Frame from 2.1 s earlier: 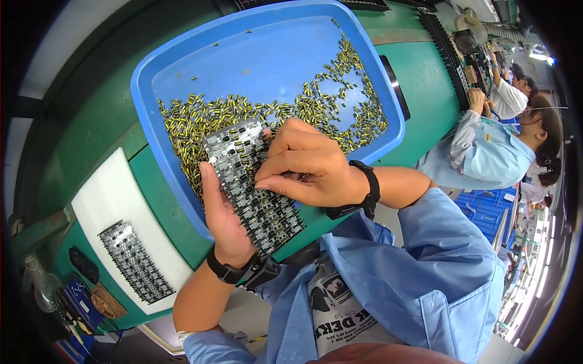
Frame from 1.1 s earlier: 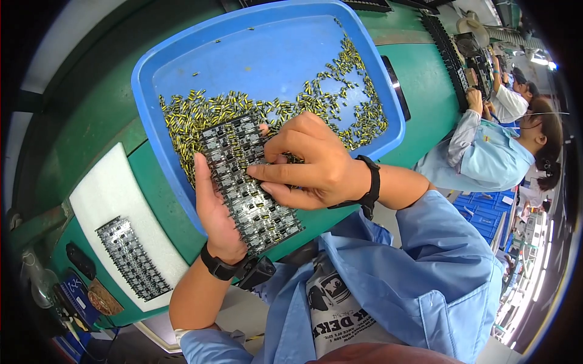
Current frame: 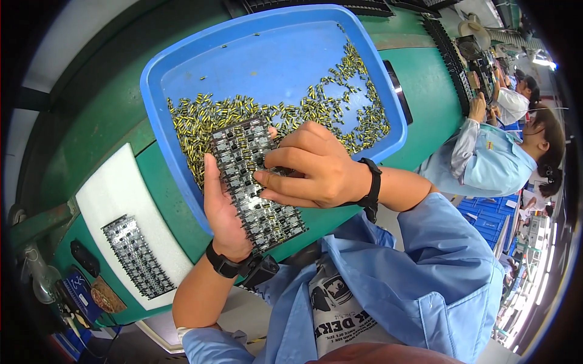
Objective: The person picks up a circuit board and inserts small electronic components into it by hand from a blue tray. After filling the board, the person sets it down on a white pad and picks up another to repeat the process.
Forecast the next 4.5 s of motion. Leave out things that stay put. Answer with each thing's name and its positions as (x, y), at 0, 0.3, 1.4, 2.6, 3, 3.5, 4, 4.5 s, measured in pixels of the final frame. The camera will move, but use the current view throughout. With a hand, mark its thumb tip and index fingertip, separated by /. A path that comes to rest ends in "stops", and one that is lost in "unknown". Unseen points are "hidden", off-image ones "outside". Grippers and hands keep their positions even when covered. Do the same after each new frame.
black circuit board panel: (257, 184) (237, 178) (235, 180) (252, 184) (254, 183) (242, 182) (232, 178) (235, 179)
small black and yellow capacitor: hidden hidden (268, 144) (257, 185) (255, 187) hidden hidden hidden
left hand: (202, 157)/(254, 134) (183, 153)/(236, 118) (180, 158)/(234, 124) (199, 156)/(254, 133) (203, 157)/(255, 136) (187, 157)/(237, 124) (174, 158)/(229, 118) (176, 160)/(230, 123)
right hand: (270, 191)/(255, 177) (278, 172)/(278, 161) (277, 147)/(267, 136) (285, 189)/(261, 185) (283, 195)/(258, 189) (286, 171)/(278, 162) (280, 174)/(277, 169) (275, 161)/(268, 153)

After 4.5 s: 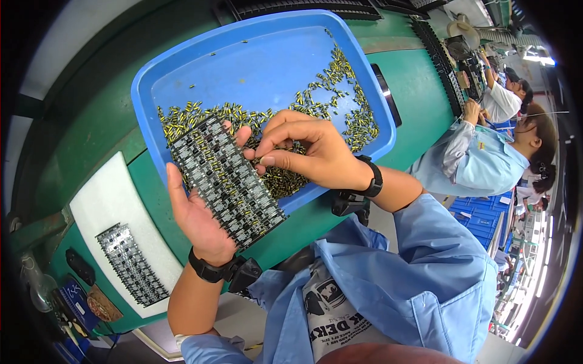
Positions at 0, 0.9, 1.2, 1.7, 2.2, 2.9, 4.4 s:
small black and yellow capacitor: (258, 161) (243, 197) (243, 197) (242, 199) (244, 202) hidden hidden
right hand: (266, 163)/(259, 156) (257, 199)/(248, 195) (258, 198)/(247, 194) (264, 198)/(247, 197) (272, 195)/(246, 200) (274, 178)/(270, 167) (266, 169)/(259, 162)

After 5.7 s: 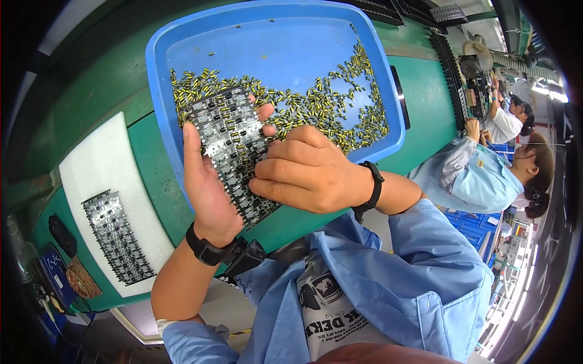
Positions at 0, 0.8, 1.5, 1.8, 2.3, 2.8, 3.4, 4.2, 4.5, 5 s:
black circuit board panel: (234, 157) (224, 151) (222, 152) (223, 153) (224, 154) (223, 157) (221, 157) (218, 154) stops
small black and yellow capacitor: hidden hidden (273, 143) (271, 152) (255, 192) (250, 196) (246, 193) hidden hidden hidden
left hand: (184, 124)/(244, 99) (169, 122)/(227, 90) (166, 125)/(222, 93) (167, 126)/(225, 94) (169, 127)/(230, 95) (168, 129)/(229, 98) (169, 129)/(229, 98) (162, 129)/(221, 91) (157, 128)/(216, 91) (157, 130)/(215, 93)
right hand: (277, 192)/(255, 184) (280, 171)/(277, 169) (281, 143)/(276, 134) (276, 156)/(273, 145) (264, 194)/(259, 187) (262, 195)/(254, 191) (269, 197)/(251, 192) (272, 179)/(264, 165) (272, 170)/(272, 169) (279, 145)/(271, 135)

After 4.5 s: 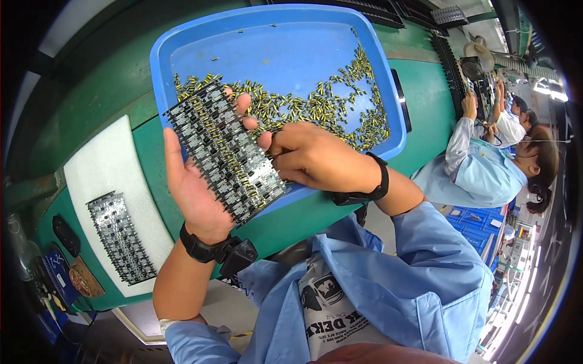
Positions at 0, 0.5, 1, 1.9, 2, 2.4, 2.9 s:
small black and yellow capacitor: hidden (274, 146) (278, 153) (258, 200) stops
left hand: (169, 125)/(226, 91) (169, 127)/(226, 93) (170, 127)/(227, 94) (178, 124)/(234, 97) stops
right hand: (281, 170)/(280, 169) (287, 143)/(280, 134) (286, 155)/(281, 145) (277, 194)/(263, 195) (278, 193)/(264, 195) (283, 193)/(265, 196) (284, 202)/(265, 199)

